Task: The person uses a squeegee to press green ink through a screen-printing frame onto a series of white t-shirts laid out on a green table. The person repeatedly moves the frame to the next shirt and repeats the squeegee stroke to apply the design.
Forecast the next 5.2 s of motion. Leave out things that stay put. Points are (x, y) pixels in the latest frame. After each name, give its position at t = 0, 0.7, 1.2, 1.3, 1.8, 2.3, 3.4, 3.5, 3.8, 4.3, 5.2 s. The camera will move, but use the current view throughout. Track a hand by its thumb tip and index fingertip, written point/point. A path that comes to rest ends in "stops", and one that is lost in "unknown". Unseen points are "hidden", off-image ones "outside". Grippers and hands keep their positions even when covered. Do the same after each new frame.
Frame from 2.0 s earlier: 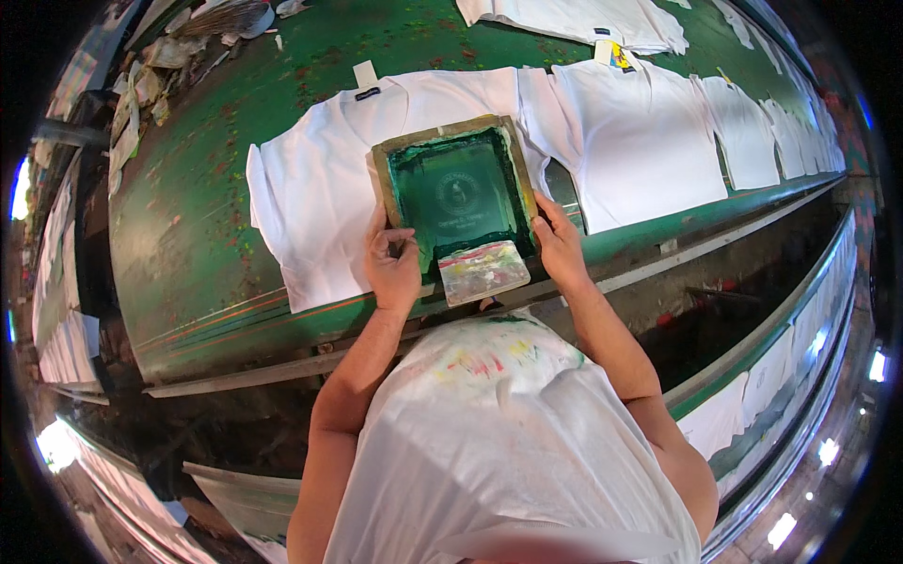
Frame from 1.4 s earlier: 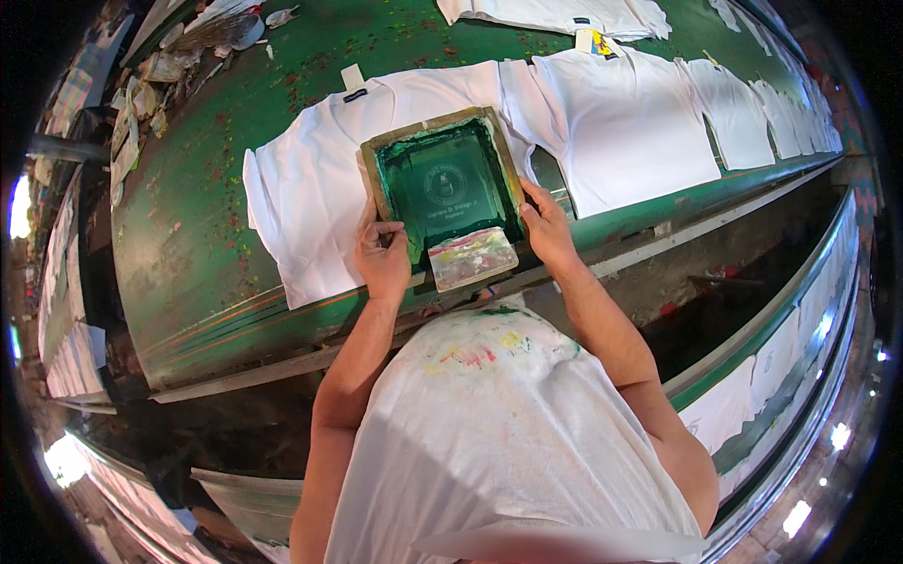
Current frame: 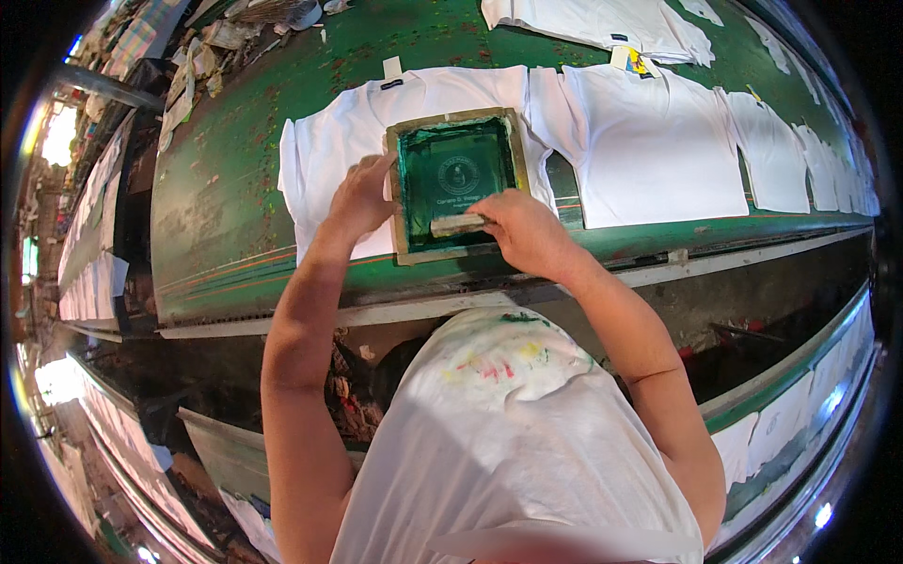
paint-stained squeegee: (464, 223) (473, 230) (461, 147) (460, 148) (466, 236) (453, 160) (450, 210) (448, 194) (445, 146) (464, 242) (727, 216)
left hand: (394, 205)/(393, 154) (402, 195)/(422, 125) (400, 194)/(419, 128) (400, 196)/(419, 128) (394, 196)/(417, 128) (394, 198)/(416, 127) (392, 202)/(415, 134) (392, 202)/(415, 133) (393, 196)/(415, 129) (395, 190)/(401, 138) (411, 226)/(415, 215)
right hand: (491, 225)/(476, 213) (498, 236)/(471, 221) (481, 142)/(460, 133) (482, 147)/(458, 135) (497, 232)/(469, 226) (482, 169)/(453, 153) (489, 206)/(463, 197) (485, 190)/(460, 182) (478, 151)/(450, 136) (486, 278)/(461, 231) (536, 216)/(537, 190)

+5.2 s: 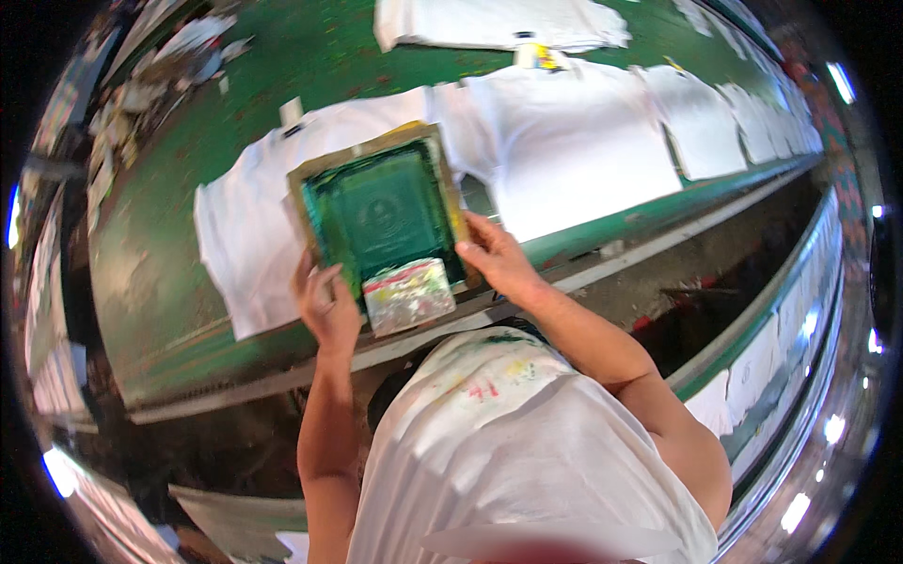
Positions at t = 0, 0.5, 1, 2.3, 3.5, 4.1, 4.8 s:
wooden screen-printing frame with green mesh: (381, 221) (592, 174) (621, 163) (607, 154) (611, 154) (603, 157) (600, 156)
paint-stained squeegee: (409, 296) (409, 296) (409, 296) (409, 296) (625, 182) (597, 142) (607, 128)
left hand: (336, 278)/(338, 267) (554, 212)/(557, 186) (596, 191)/(603, 177) (575, 184)/(579, 181) (566, 146)/(573, 106) (556, 151)/(567, 107) (556, 151)/(564, 108)
right hand: (458, 245)/(456, 216) (646, 200)/(639, 181) (665, 181)/(659, 170) (653, 176)/(646, 159) (655, 182)/(644, 176) (632, 146)/(619, 137) (631, 131)/(614, 124)

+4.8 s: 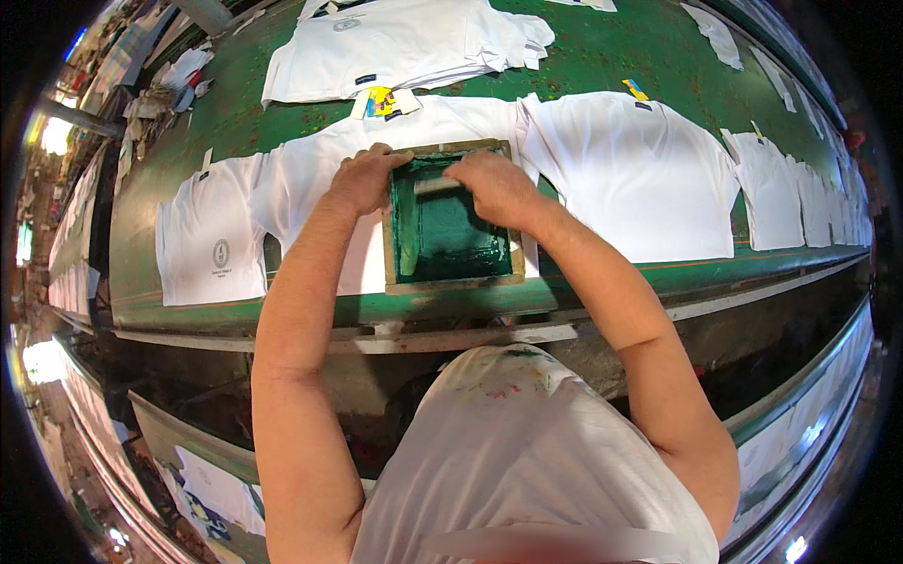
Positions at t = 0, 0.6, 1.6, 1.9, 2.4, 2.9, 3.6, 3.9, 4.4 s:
wooden screen-printing frame with green mesh: (451, 214) (455, 217) (457, 212) (456, 212) (450, 213) (614, 207) (686, 216) (677, 210) (676, 207)
paint-stained squeegee: (447, 182) (460, 245) (462, 265) (467, 270) (688, 267) stops
left hand: (383, 207)/(408, 156) (387, 206)/(412, 156) (396, 215)/(387, 185) (402, 239)/(398, 213) (395, 251)/(399, 239) (561, 239)/(561, 216) (658, 237)/(664, 222) (651, 234)/(656, 223) (644, 235)/(648, 226)
right hand: (477, 187)/(450, 177) (485, 245)/(460, 235) (476, 286)/(454, 268) (476, 281)/(472, 251) (516, 245)/(524, 219) (666, 240)/(665, 214) (716, 245)/(717, 229) (709, 240)/(710, 223) (708, 241)/(712, 221)

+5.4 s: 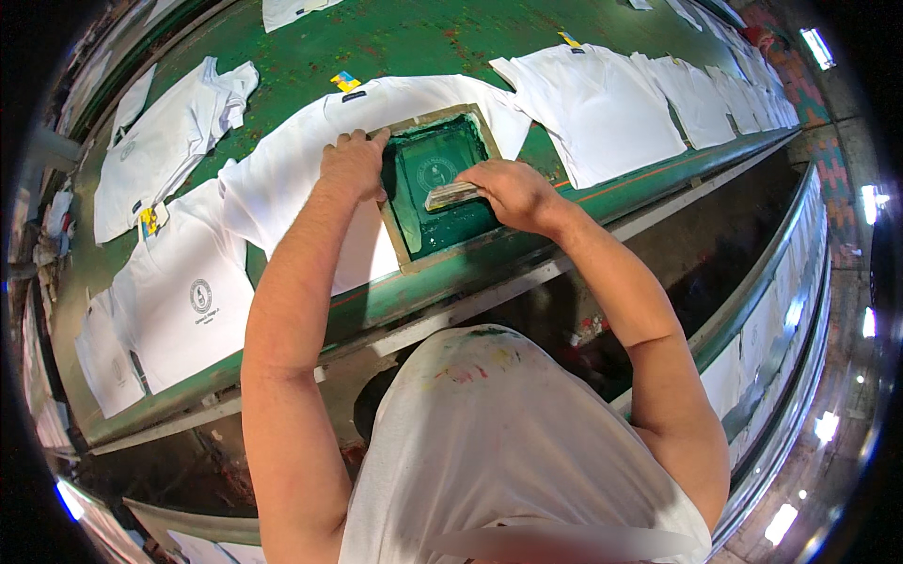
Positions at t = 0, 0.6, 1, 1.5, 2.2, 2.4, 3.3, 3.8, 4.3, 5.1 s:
wooden screen-printing frame with green mesh: (442, 185) (438, 186) (438, 187) (441, 186) (438, 191) (434, 187) (429, 190) (431, 186) (437, 182) (615, 142)
paint-stained squeegee: (457, 193) (448, 205) (450, 199) (429, 151) (426, 138) (441, 187) (448, 198) (465, 238) (738, 129) (738, 129)
left hand: (375, 200)/(384, 132) (366, 202)/(379, 136) (365, 204)/(378, 137) (369, 201)/(381, 139) (367, 205)/(377, 139) (363, 206)/(375, 140) (360, 209)/(371, 141) (374, 212)/(355, 187) (390, 237)/(390, 217) (590, 173)/(591, 152)
right hand: (483, 190)/(463, 181) (461, 198)/(442, 189) (452, 189)/(429, 185) (452, 153)/(430, 149) (448, 144)/(421, 138) (464, 199)/(433, 194) (467, 209)/(434, 198) (479, 259)/(458, 242) (508, 193)/(509, 162) (653, 166)/(646, 151)

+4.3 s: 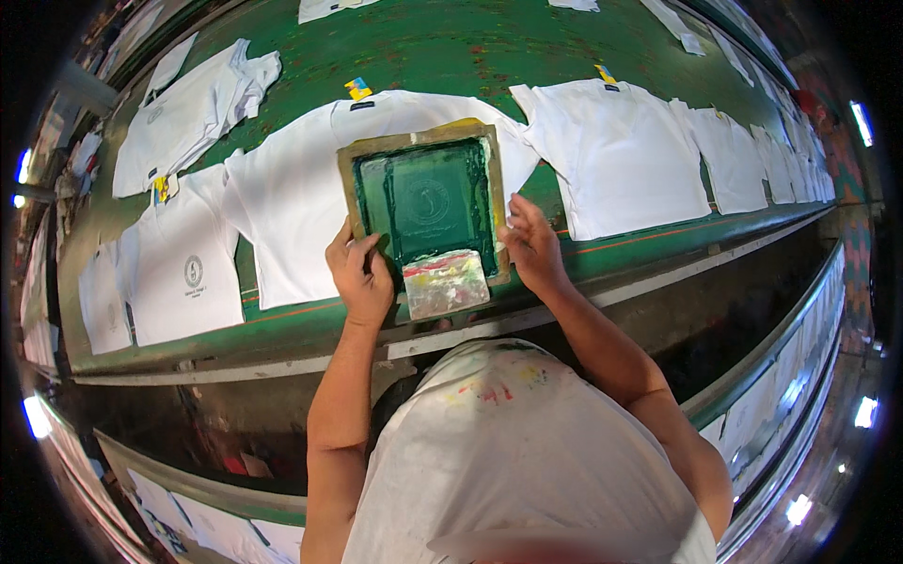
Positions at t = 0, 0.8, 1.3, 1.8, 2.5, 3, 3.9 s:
wooden screen-printing frame with green mesh: (426, 209) (631, 194) (675, 196) (653, 178) stops
paint-stained squeegee: (446, 283) (446, 283) (446, 283) (446, 283) (446, 283) (446, 283) (633, 166)
left hand: (371, 255)/(373, 236) (596, 224)/(599, 202) (650, 217)/(658, 201) (629, 204)/(634, 194) (627, 205)/(630, 199) (623, 198)/(619, 182) (612, 172)/(619, 127)
right hand: (499, 232)/(507, 199) (669, 226)/(665, 208) (707, 221)/(704, 207) (682, 205)/(681, 185) (680, 209)/(681, 188) (690, 216)/(693, 193) (675, 170)/(662, 161)

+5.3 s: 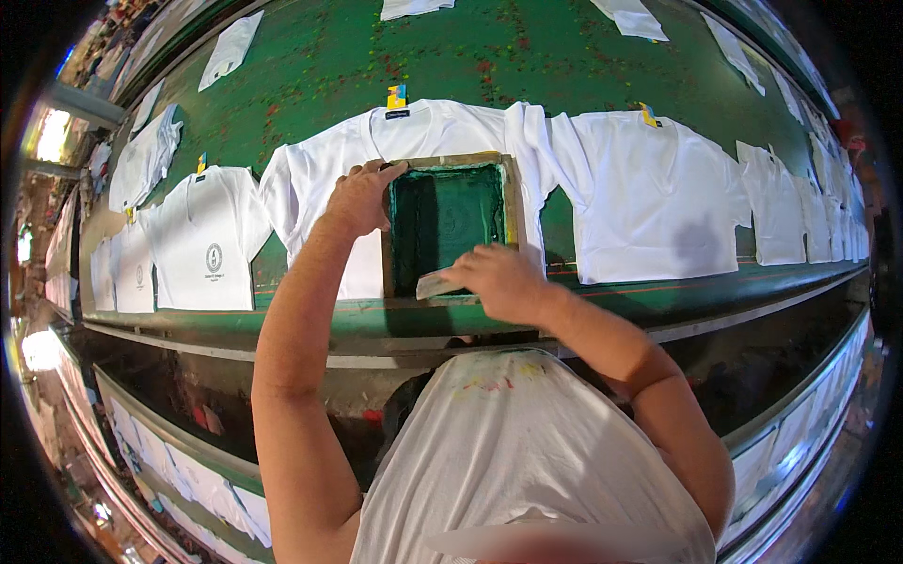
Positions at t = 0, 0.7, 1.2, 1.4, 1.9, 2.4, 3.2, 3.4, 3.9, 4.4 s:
wooden screen-printing frame with green mesh: (451, 230) (454, 221) (454, 216) (451, 216) (471, 212) (676, 246) (688, 226) stops
paint-stained squeegee: (449, 281) (455, 238) (460, 272) (708, 281) stops
left hand: (378, 225)/(403, 162) (385, 217)/(392, 161) (399, 238)/(390, 213) (394, 242)/(394, 224) (407, 250)/(408, 242) (632, 271)/(642, 251) (655, 248)/(661, 244) (654, 247)/(660, 244) (651, 248)/(656, 247) (644, 246)/(648, 246)
right hand: (475, 285)/(447, 273) (478, 250)/(447, 239) (469, 308)/(453, 280) (485, 284)/(489, 246) (531, 255)/(542, 220) (712, 281)/(711, 261) (718, 258)/(717, 239) (715, 258)/(716, 238) stops

